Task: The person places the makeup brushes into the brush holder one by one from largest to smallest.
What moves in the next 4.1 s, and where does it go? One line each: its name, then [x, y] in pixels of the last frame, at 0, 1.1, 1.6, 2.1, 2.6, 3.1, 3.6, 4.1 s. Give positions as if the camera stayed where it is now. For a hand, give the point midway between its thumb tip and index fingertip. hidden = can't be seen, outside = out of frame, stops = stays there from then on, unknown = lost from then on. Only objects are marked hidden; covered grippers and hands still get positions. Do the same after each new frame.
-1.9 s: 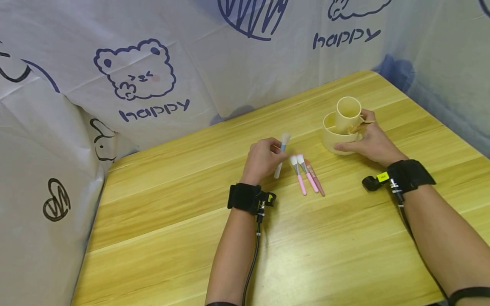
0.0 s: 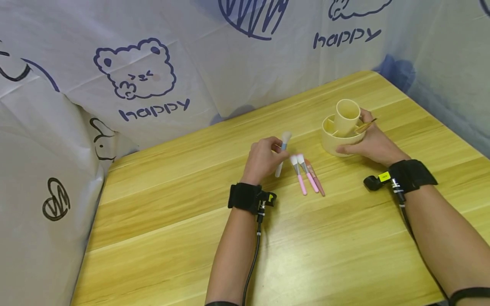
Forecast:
blue and white makeup brush: [283, 153] [283, 152] [283, 152] [283, 152] [283, 152] [283, 151] [287, 144] [296, 140]
left hand: [282, 150] [282, 149] [282, 148] [282, 149] [282, 149] [282, 148] [285, 143] [294, 140]

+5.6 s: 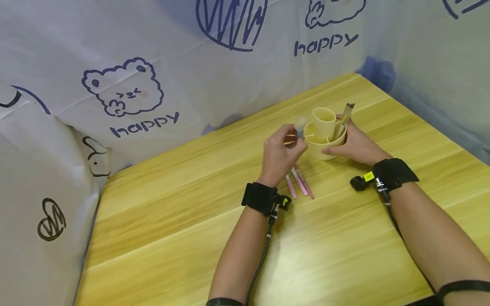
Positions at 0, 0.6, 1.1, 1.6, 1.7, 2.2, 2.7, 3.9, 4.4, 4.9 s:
blue and white makeup brush: [296, 133] [313, 124] [326, 142] stops
left hand: [297, 136] [308, 126] [310, 136] [294, 141] [292, 143] [290, 144] [288, 145] [285, 172] [283, 177] [279, 175]

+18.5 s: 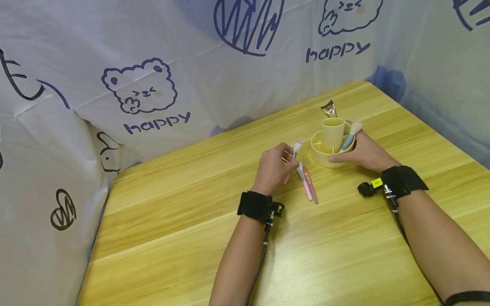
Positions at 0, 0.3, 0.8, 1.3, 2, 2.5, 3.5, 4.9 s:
pink makeup brush with pink-tipped bristles: [292, 162] [292, 161] [293, 161] [293, 160] [293, 157] [297, 147] [317, 146] [333, 152]
left hand: [290, 158] [290, 158] [290, 158] [290, 156] [290, 153] [295, 143] [316, 139] [299, 156]

